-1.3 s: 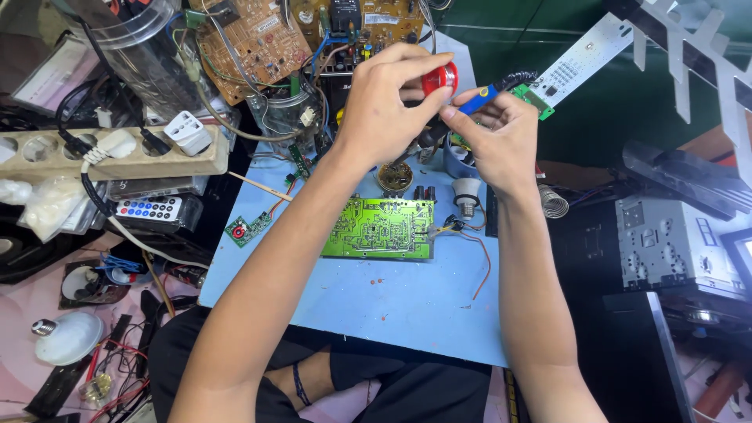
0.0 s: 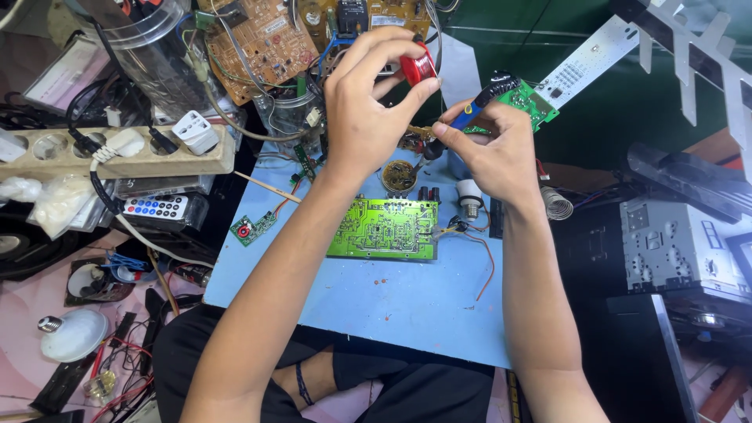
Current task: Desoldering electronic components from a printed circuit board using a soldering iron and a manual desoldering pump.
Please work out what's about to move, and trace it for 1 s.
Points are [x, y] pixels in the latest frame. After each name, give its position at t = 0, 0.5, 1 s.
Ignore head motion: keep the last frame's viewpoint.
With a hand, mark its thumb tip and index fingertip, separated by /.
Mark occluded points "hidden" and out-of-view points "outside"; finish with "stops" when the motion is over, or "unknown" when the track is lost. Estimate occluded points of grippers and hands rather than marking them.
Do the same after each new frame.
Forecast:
red solder wire spool: [418, 65] [400, 91] [369, 160]
blue-handled soldering iron: [466, 114] [465, 117] [482, 110]
left hand: [435, 81]/[423, 57] [414, 98]/[415, 68] [381, 181]/[388, 174]
right hand: [438, 126]/[444, 118] [434, 135]/[441, 120] [452, 125]/[463, 107]

